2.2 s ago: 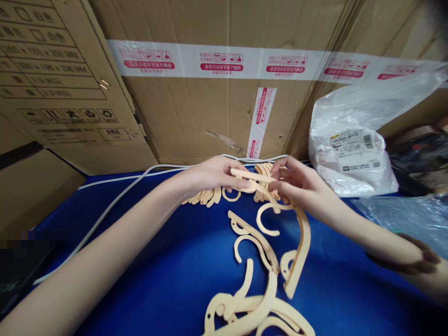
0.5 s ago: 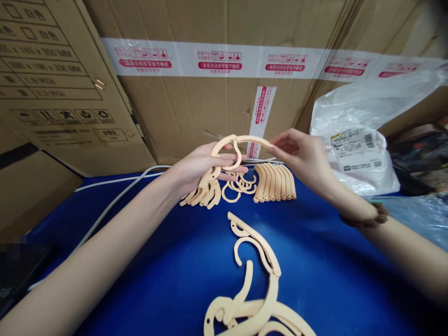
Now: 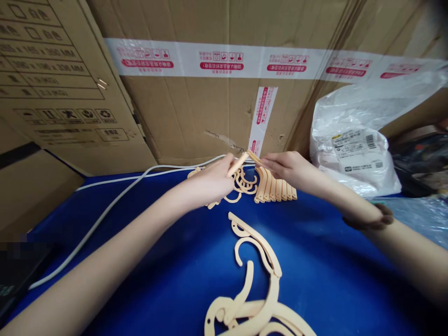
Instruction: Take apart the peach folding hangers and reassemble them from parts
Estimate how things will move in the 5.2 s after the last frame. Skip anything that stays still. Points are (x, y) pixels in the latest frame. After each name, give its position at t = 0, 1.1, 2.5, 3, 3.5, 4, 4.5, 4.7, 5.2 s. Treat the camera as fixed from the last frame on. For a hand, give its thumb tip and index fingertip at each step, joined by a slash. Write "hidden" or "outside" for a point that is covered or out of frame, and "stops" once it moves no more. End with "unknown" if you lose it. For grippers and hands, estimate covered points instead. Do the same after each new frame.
peach folding hanger: (245, 157) (221, 159) (214, 171) (239, 191) (240, 190) (237, 190) (236, 175) (248, 170) (250, 156)
peach hanger arm: (260, 161) (288, 179) (291, 183) (288, 184) (288, 184) (288, 184) (288, 184) hidden hidden
left hand: (233, 185)/(241, 172) (227, 165)/(222, 167) (217, 180)/(208, 167) (242, 195)/(246, 179) (239, 196)/(247, 180) (234, 197)/(239, 183) (247, 162)/(235, 176) (242, 154)/(240, 167) (246, 154)/(236, 176)
right hand: (264, 159)/(263, 168) (282, 172)/(280, 170) (279, 172)/(286, 171) (276, 173)/(283, 170) (276, 174)/(282, 169) (273, 172)/(281, 168) (272, 166)/(283, 164) (254, 162)/(253, 178) (264, 157)/(258, 156)

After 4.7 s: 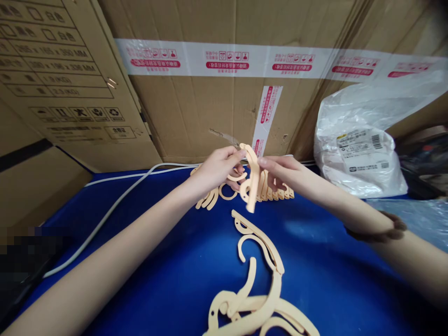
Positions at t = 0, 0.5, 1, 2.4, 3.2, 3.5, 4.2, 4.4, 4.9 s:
peach folding hanger: (252, 168) (254, 154) (255, 155) (256, 154) (289, 148) (291, 173) (288, 181) stops
left hand: (246, 152)/(244, 165) (251, 151)/(241, 173) (250, 154)/(233, 171) (246, 153)/(253, 164) (191, 172)/(185, 176) (194, 181)/(182, 187) (229, 212)/(241, 210) (237, 219)/(244, 219) (234, 214)/(240, 215)
right hand: (258, 159)/(257, 176) (268, 155)/(262, 154) (272, 159)/(266, 161) (269, 159)/(271, 161) (287, 150)/(288, 153) (293, 179)/(286, 179) (291, 183)/(281, 181) (292, 184)/(280, 181) (262, 227)/(262, 220)

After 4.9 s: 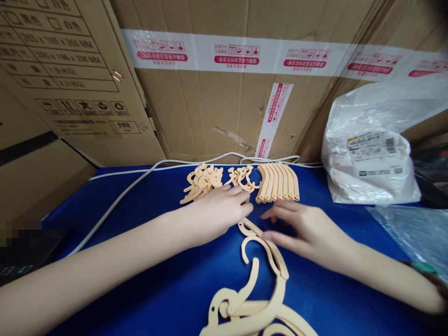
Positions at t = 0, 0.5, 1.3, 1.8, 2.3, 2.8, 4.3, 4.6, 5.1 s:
peach folding hanger: (281, 273) (275, 238) (329, 185) (297, 178) (258, 162) (246, 178) (231, 189) (232, 189) (261, 177)
peach hanger arm: hidden hidden hidden hidden hidden (287, 159) (296, 181) (295, 181) hidden
left hand: (237, 215)/(243, 217) (248, 190)/(253, 188) (226, 151)/(219, 166) (234, 156)/(236, 178) (265, 183)/(272, 170) (249, 204)/(262, 191) (244, 160)/(248, 182) (246, 161)/(248, 185) (253, 154)/(254, 163)
right hand: (266, 230)/(266, 222) (256, 201)/(257, 197) (274, 150)/(271, 162) (299, 135)/(291, 141) (281, 166)/(279, 166) (288, 159)/(285, 171) (296, 174)/(292, 170) (294, 174)/(291, 170) (269, 168)/(273, 180)

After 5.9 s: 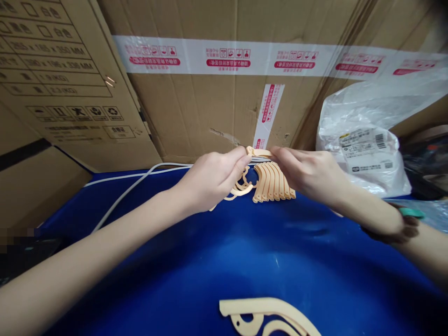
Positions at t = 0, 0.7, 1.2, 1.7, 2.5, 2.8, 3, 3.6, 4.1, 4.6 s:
peach folding hanger: (260, 153) (275, 146) (255, 154) (280, 155) hidden hidden hidden hidden hidden hidden
peach folding hanger: (290, 312) (290, 312) (290, 312) (290, 312) (289, 310) (293, 307) (295, 306) (286, 239) (299, 211) (296, 188)
small peach hanger clip: hidden hidden hidden hidden hidden hidden hidden hidden (229, 204) (183, 185)
left hand: (248, 160)/(242, 176) (254, 156)/(254, 176) (251, 154)/(254, 168) (208, 167)/(205, 174) (235, 326)/(242, 289) (240, 292)/(239, 295) (237, 285)/(234, 286) (243, 191)/(247, 200) (236, 178)/(231, 186) (192, 170)/(186, 175)
right hand: (272, 164)/(269, 167) (300, 141)/(305, 138) (260, 158)/(265, 166) (278, 156)/(278, 161) (272, 186)/(266, 187) (272, 188)/(264, 188) (273, 187)/(264, 187) (253, 202)/(248, 192) (258, 175)/(254, 179) (264, 142)/(257, 153)

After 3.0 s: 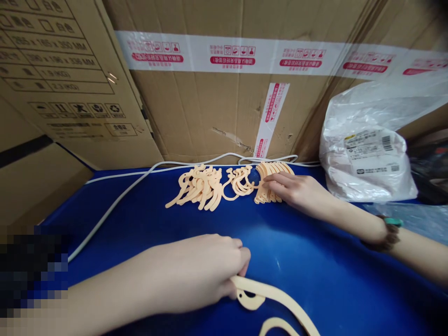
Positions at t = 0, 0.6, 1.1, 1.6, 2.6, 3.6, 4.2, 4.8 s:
peach folding hanger: (298, 312) (289, 242) (302, 214) (299, 189) (259, 166) (262, 174) (256, 166) (259, 167)
small peach hanger clip: hidden hidden (230, 205) (183, 184) hidden hidden hidden hidden
left hand: (237, 288)/(234, 289) (245, 192)/(248, 200) (238, 178)/(233, 187) (194, 170)/(187, 175) (259, 183)/(263, 170) (257, 190)/(262, 182) (261, 180)/(268, 176) (263, 184)/(270, 177)
right hand: (276, 188)/(266, 188) (255, 203)/(250, 193) (261, 175)/(256, 180) (268, 143)/(260, 153) (267, 169)/(271, 167) (276, 159)/(277, 171) (271, 161)/(270, 161) (272, 162)/(268, 161)

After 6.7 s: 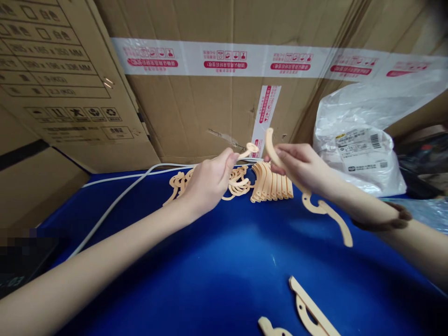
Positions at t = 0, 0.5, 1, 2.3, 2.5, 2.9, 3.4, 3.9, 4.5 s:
peach folding hanger: (290, 175) (276, 164) (249, 148) (281, 162) (279, 164) hidden hidden hidden hidden
small peach hanger clip: (248, 150) (221, 182) hidden hidden hidden hidden hidden hidden hidden
left hand: (233, 158)/(232, 174) (237, 167)/(228, 180) (235, 148)/(242, 155) (186, 178)/(182, 178) (189, 173)/(185, 175) (257, 203)/(260, 183) (262, 194)/(266, 184) (266, 201)/(266, 182) (265, 202)/(267, 183)
right hand: (272, 151)/(269, 167) (293, 142)/(293, 138) (265, 153)/(262, 145) (283, 172)/(282, 173) (283, 180)/(282, 183) (280, 181)/(276, 183) (284, 186)/(272, 185) (284, 188)/(269, 183) (283, 190)/(272, 186)

